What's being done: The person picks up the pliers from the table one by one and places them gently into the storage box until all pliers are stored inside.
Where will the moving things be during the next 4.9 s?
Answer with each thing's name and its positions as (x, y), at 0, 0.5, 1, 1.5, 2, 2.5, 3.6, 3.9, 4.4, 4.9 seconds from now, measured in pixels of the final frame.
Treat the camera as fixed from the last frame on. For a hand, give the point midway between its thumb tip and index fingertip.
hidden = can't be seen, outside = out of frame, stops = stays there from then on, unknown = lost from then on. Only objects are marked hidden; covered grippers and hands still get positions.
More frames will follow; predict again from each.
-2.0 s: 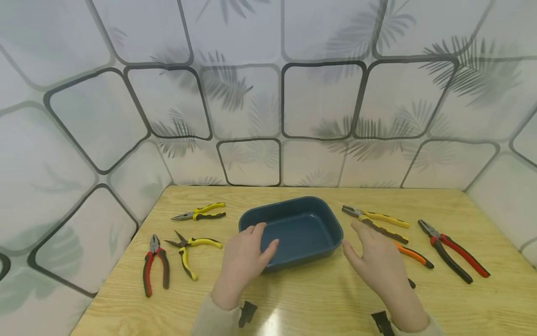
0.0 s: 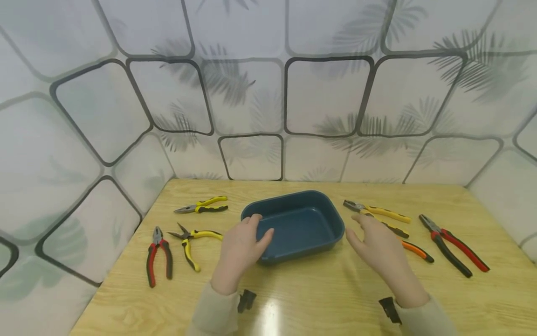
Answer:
left hand: (267, 224) (264, 224) (260, 224) (244, 236) (248, 242) (250, 238) (255, 233) (255, 234) (277, 233) (282, 253)
right hand: (348, 223) (336, 220) (336, 217) (337, 217) (337, 217) (340, 218) (348, 233) stops

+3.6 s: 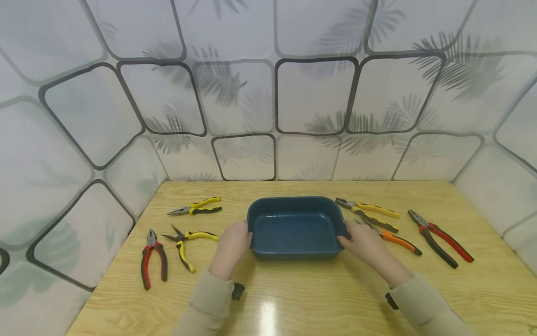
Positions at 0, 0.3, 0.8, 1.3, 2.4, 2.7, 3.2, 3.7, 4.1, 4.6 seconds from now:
left hand: (249, 233) (249, 233) (271, 232) (276, 251) (271, 260) stops
right hand: (341, 230) (340, 229) (339, 228) (340, 228) (340, 229) (340, 229) (343, 228) (355, 228) (367, 230) (370, 236)

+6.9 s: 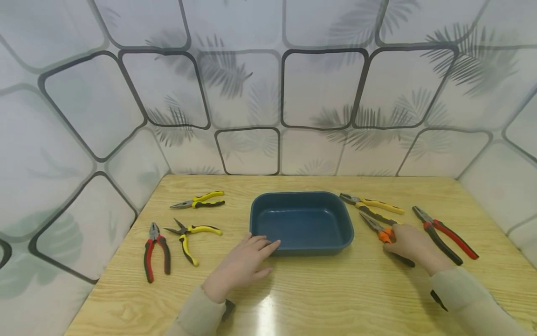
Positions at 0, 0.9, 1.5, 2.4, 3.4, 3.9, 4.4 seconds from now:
orange-handled long-nose pliers: (389, 236) (388, 235) (390, 228) (372, 223) (326, 214) (314, 215) (311, 224)
right hand: (390, 245) (388, 242) (389, 236) (373, 231) (328, 221) (314, 221) (311, 227)

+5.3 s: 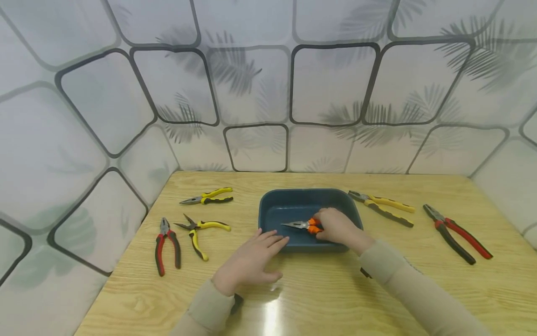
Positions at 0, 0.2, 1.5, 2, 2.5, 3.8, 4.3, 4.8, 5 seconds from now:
right hand: (315, 227) (313, 228) (313, 232) (313, 232) (313, 231) (312, 238) (313, 232) (321, 228) (326, 226)

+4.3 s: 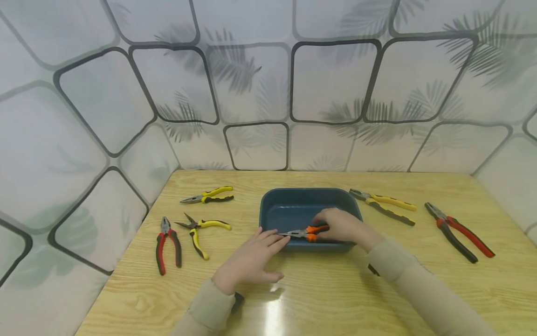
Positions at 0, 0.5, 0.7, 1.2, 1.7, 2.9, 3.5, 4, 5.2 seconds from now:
right hand: (314, 231) (322, 227) (327, 225) (342, 215) (358, 211) (371, 209) (372, 204) stops

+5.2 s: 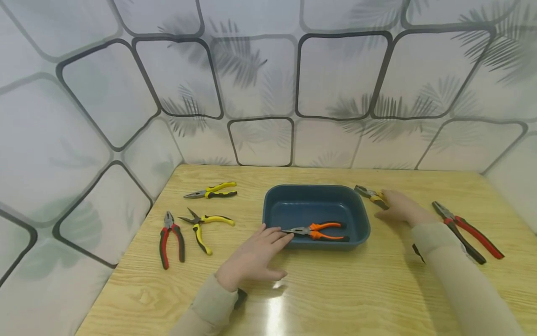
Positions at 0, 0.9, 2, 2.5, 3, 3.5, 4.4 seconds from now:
yellow and black combination pliers: (380, 200) (380, 200) (382, 197) (374, 192) (351, 194) (324, 197) (316, 206)
right hand: (378, 202) (378, 204) (382, 199) (376, 195) (354, 197) (328, 200) (317, 208)

